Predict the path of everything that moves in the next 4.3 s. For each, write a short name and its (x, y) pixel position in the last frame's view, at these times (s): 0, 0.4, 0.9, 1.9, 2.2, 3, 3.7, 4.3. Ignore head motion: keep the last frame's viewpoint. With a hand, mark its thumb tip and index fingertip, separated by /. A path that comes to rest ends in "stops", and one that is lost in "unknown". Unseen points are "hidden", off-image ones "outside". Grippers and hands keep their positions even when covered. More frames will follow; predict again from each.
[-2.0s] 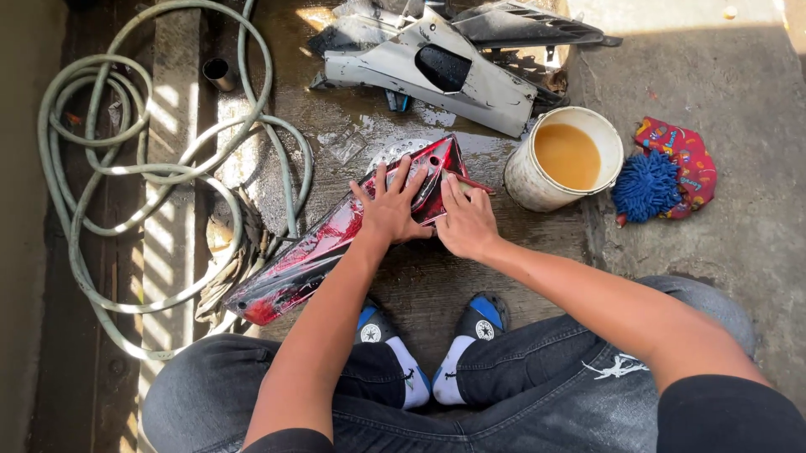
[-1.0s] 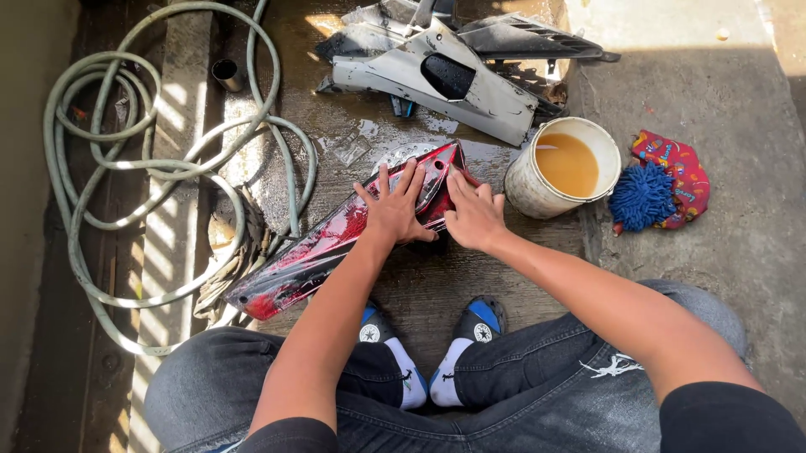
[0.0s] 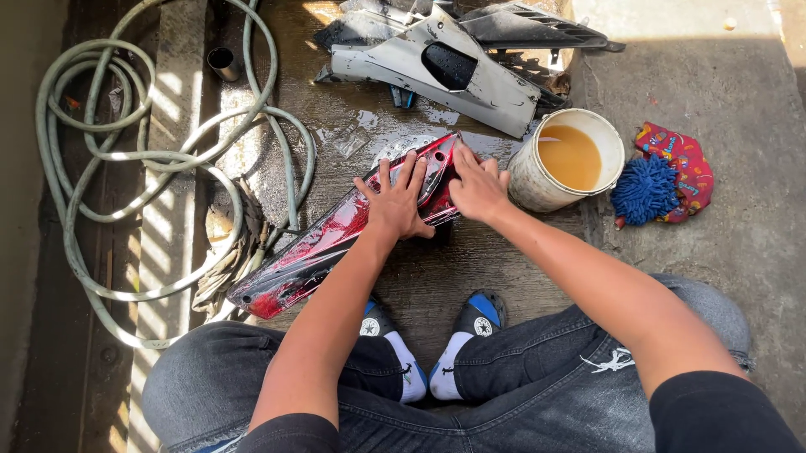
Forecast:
small gray piece of sandpaper: hidden hidden hidden (447, 177) (454, 160) (451, 167) (447, 173) (437, 197)
right hand: (454, 180)/(455, 148) (455, 212)/(450, 178) (450, 205)/(452, 171) (440, 220)/(445, 182) (454, 199)/(452, 167) (463, 182)/(445, 176) (462, 187)/(443, 181) (460, 207)/(437, 205)

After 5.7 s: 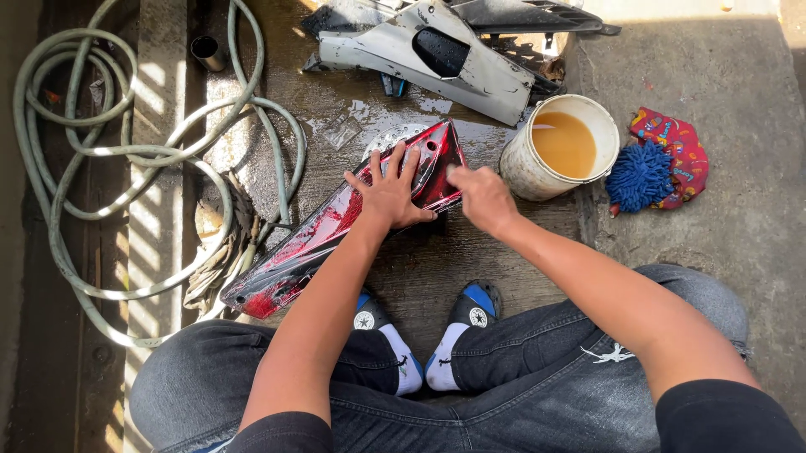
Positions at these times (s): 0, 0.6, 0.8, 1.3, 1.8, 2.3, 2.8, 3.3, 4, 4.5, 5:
small gray piece of sandpaper: (451, 171) (453, 154) (446, 174) (454, 159) (452, 162) (443, 168) (445, 149) (437, 168) (445, 158) (449, 164) (454, 148)
right hand: (467, 183)/(447, 180) (467, 167)/(448, 163) (459, 189)/(444, 180) (471, 169)/(449, 168) (470, 176)/(447, 172) (462, 182)/(441, 176) (460, 164)/(442, 156) (452, 181)/(431, 178) (459, 173)/(439, 170) (462, 179)/(446, 174) (470, 160)/(448, 158)

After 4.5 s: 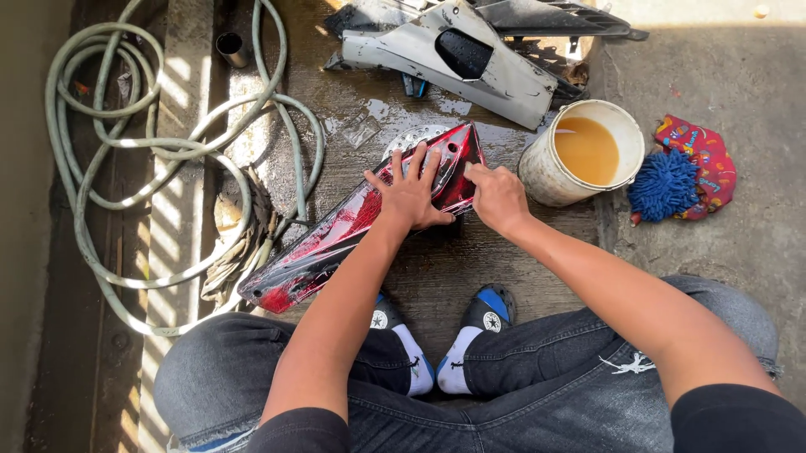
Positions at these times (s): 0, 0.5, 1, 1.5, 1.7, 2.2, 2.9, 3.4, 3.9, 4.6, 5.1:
small gray piece of sandpaper: (469, 167) (474, 152) (474, 142) (470, 151) (468, 187) (473, 179) (479, 169) (449, 189) (460, 161) (461, 160) (457, 167)
right hand: (481, 183)/(465, 177) (490, 165)/(468, 161) (488, 159)/(468, 152) (488, 163)/(466, 162) (490, 192)/(467, 195) (492, 191)/(469, 190) (496, 182)/(471, 180) (466, 199)/(449, 198) (475, 174)/(457, 174) (474, 169)/(455, 170) (472, 179)/(451, 179)

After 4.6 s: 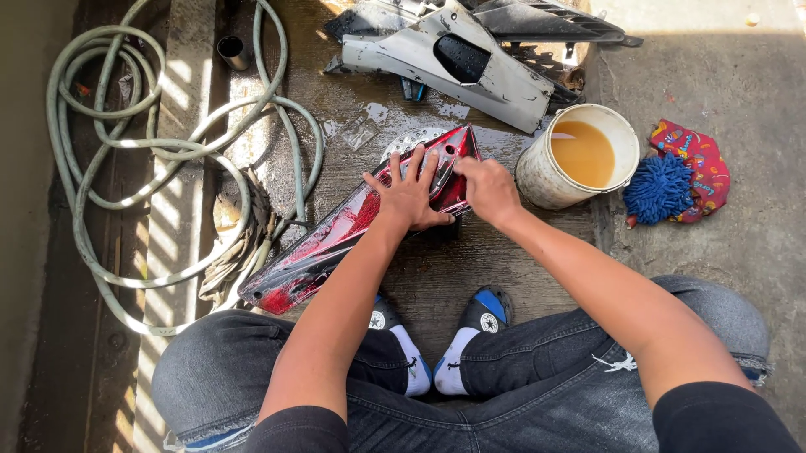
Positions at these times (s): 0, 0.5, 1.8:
small gray piece of sandpaper: (458, 162) (454, 169) (458, 192)
right hand: (472, 172)/(452, 172) (470, 181)/(449, 181) (477, 201)/(457, 200)

